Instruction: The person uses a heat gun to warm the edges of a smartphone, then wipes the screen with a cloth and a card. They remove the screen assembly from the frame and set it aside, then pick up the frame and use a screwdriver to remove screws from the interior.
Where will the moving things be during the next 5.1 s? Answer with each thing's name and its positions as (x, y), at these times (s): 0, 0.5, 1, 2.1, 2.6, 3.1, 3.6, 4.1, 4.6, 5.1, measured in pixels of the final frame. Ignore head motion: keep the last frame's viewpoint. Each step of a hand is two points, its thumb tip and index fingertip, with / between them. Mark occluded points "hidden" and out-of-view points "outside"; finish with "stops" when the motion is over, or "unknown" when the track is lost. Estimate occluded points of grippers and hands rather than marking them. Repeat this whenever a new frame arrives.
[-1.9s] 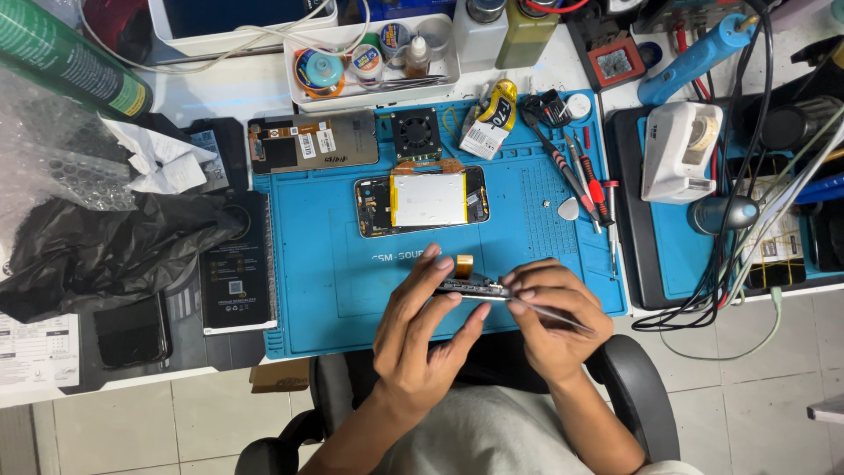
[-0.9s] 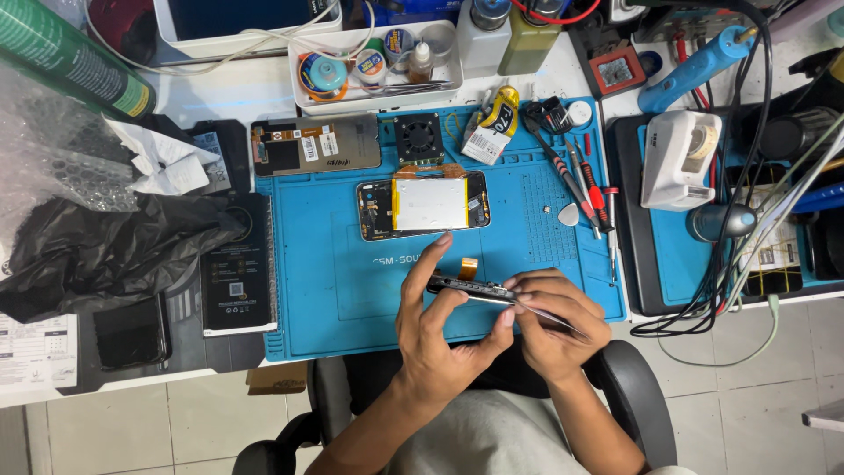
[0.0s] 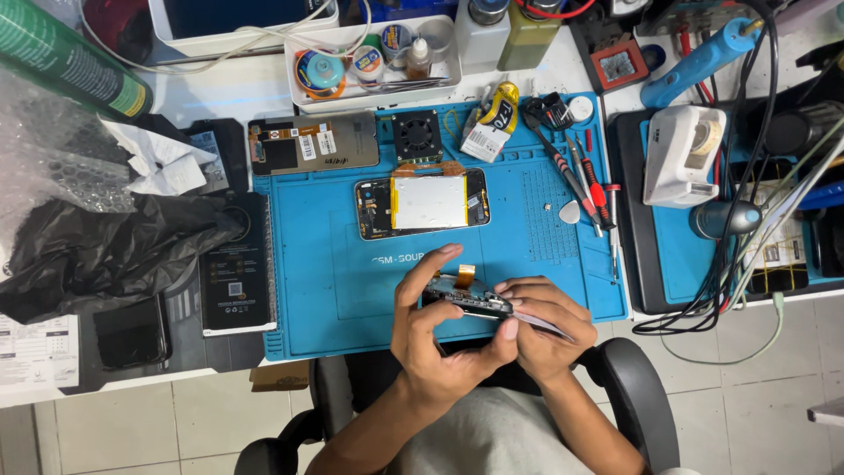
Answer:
smartphone frame with black and silver interior: (468, 297) (465, 302) (456, 300) (450, 302) (455, 296) (456, 285) (459, 282) (453, 289) (452, 284) (457, 281)
green-backed phone screen assembly: (470, 311) (469, 321) (464, 330) (454, 332) (458, 321) (461, 306) (467, 301) (456, 303) (455, 295) (459, 292)
white plastic card with orange and blue logo: (541, 323) (531, 328) (509, 326) (508, 332) (502, 319) (508, 312) (501, 307) (557, 113) (469, 8) (552, 318)
left hand: (513, 316)/(455, 305) (492, 322)/(452, 313) (476, 335)/(444, 323) (464, 337)/(434, 320) (466, 322)/(440, 306) (466, 299)/(444, 292) (468, 294)/(447, 291) (464, 292)/(444, 292) (462, 282)/(449, 285) (464, 279)/(450, 284)
right hand: (506, 309)/(513, 300) (500, 310)/(507, 307) (492, 316)/(503, 307) (491, 326)/(503, 314) (489, 313)/(497, 298) (493, 303)/(499, 293) (487, 304)/(492, 291) (539, 111)/(544, 101) (509, 41)/outside (536, 302)/(544, 298)

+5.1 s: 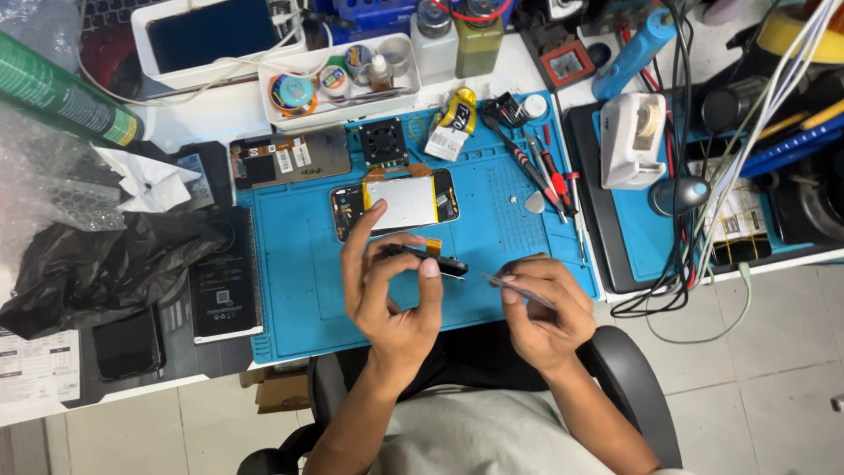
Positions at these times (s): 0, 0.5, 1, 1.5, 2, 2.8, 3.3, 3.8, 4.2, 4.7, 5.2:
smartphone frame with black and silver interior: (425, 259) (434, 273) (429, 281) (434, 282) (438, 270) (435, 228) (461, 196) (521, 173) (507, 179) (497, 203) (514, 227)
green-backed phone screen assembly: (427, 269) (440, 286) (438, 302) (437, 306) (437, 297) (432, 298) (385, 317) (330, 330) (326, 283) (312, 281) (328, 234)
white plastic card with orange and blue logo: (518, 290) (487, 298) (476, 297) (486, 306) (488, 288) (462, 226) (491, 206) (558, 203) (544, 196) (530, 197) (547, 204)
left hand: (431, 256)/(418, 263) (436, 277)/(423, 281) (423, 299)/(415, 296) (433, 312)/(424, 286) (435, 309)/(396, 246) (453, 353)/(398, 291) (341, 391)/(367, 309) (246, 427)/(308, 297) (240, 308)/(301, 236) (252, 251)/(270, 224) (280, 241)/(260, 218)
right hand: (503, 277)/(509, 272) (470, 294)/(475, 282) (468, 298)/(471, 283) (469, 307)/(477, 286) (479, 283)/(483, 275) (466, 233)/(469, 214) (489, 208)/(501, 193) (555, 198)/(571, 190) (548, 194)/(549, 183) (531, 196)/(528, 180) (544, 205)/(552, 195)

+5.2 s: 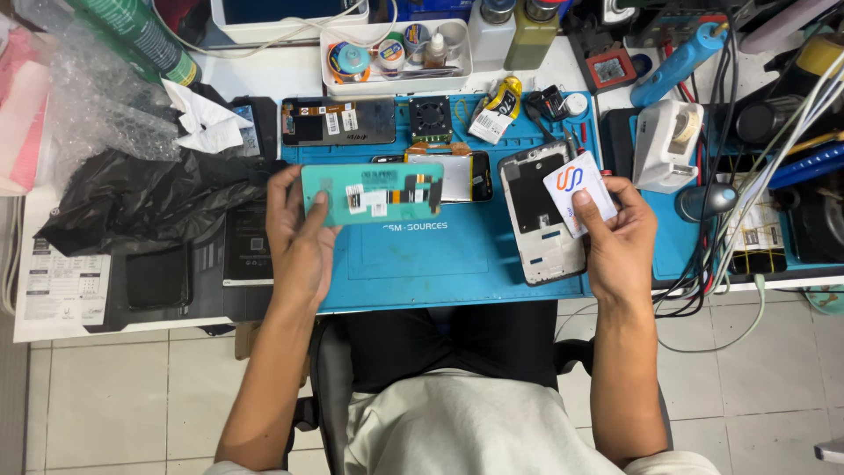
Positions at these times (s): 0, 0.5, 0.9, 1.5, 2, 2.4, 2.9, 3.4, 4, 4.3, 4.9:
smartphone frame with black and silver interior: (545, 214) (530, 228) (514, 240) (458, 248) (464, 245) (440, 233) (469, 212) (466, 204) (461, 203) (459, 207) (450, 217)
green-backed phone screen assembly: (372, 194) (293, 70) (349, 120) (359, 115) stops
white plastic card with orange and blue logo: (580, 194) (561, 199) (534, 207) (446, 210) (533, 190) (537, 210) (528, 188) stops
left hand: (324, 196)/(308, 172) (237, 68)/(212, 18) (308, 111)/(292, 77) (390, 192)/(341, 119) (434, 285)/(413, 204) (391, 242)/(420, 157) (396, 185)/(463, 135) (403, 207)/(456, 146) (410, 230)/(454, 159) (409, 236)/(449, 161) (378, 213)/(431, 157)
right hand: (577, 194)/(585, 187) (556, 201)/(564, 193) (525, 211)/(532, 205) (448, 216)/(458, 205) (526, 202)/(534, 187) (537, 222)/(547, 193) (490, 269)/(500, 240) (479, 261)/(493, 234) (486, 250)/(493, 239) (495, 236)/(501, 234) (470, 263)/(469, 232)

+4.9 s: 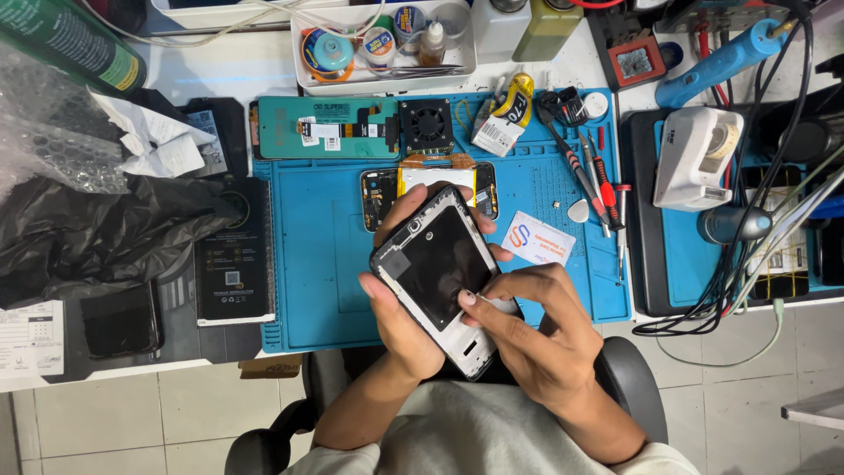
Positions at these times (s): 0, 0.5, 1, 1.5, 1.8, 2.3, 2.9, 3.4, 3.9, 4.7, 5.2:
left hand: (355, 285)/(419, 193) (352, 302)/(417, 211) (349, 295)/(412, 205) (359, 303)/(425, 210) (357, 299)/(424, 212) (355, 308)/(420, 222) (354, 302)/(419, 212) (353, 293)/(415, 207) (354, 292)/(418, 209) (365, 293)/(432, 213) (360, 294)/(426, 214)
right hand: (469, 319)/(468, 293) (481, 332)/(470, 300) (475, 327)/(462, 298) (471, 310)/(476, 294) (482, 314)/(476, 295) (475, 313)/(473, 296) (476, 312)/(473, 297) (472, 311)/(468, 296) (475, 328)/(465, 299) stops

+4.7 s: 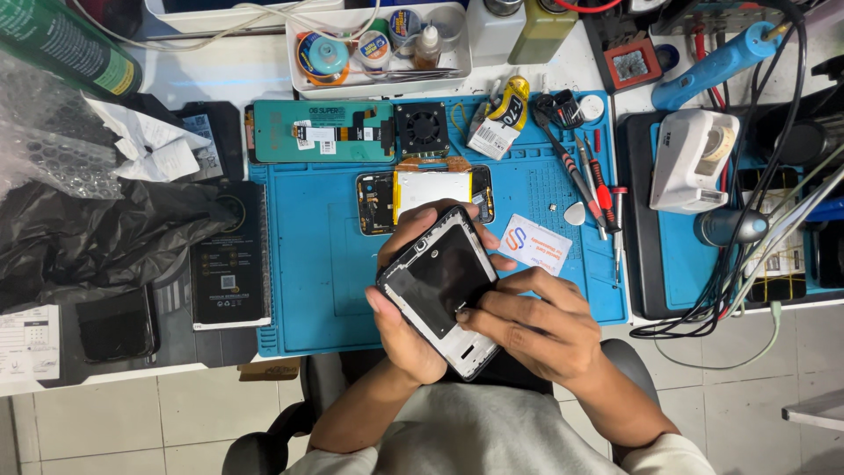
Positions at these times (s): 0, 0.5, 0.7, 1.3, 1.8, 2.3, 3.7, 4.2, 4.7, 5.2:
left hand: (361, 295)/(427, 216) (356, 296)/(422, 217) (355, 305)/(419, 225) (363, 300)/(431, 221) (362, 302)/(433, 219) (362, 307)/(438, 228) (361, 300)/(443, 223) (372, 296)/(459, 230) (373, 276)/(445, 210) (374, 274)/(451, 215)
right hand: (474, 327)/(466, 309) (475, 328)/(465, 308) (471, 330)/(467, 312) (470, 322)/(477, 306) (472, 316)/(478, 302) (472, 327)/(471, 312) (477, 328)/(476, 316) (484, 331)/(486, 319) (482, 319)/(480, 305) (490, 306)/(488, 297)

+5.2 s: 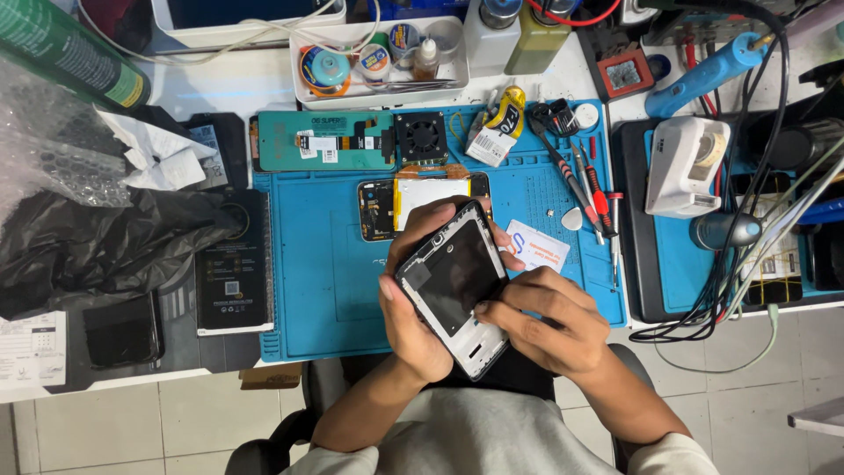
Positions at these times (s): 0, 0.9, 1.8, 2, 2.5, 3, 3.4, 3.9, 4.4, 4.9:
right hand: (489, 310)/(487, 301) (481, 315)/(481, 303) (485, 321)/(478, 307) (477, 317)/(481, 307) (477, 313)/(483, 299) (472, 316)/(491, 300) (472, 315)/(487, 305) (481, 313)/(484, 306) (475, 318)/(483, 308) (486, 303)/(476, 302)

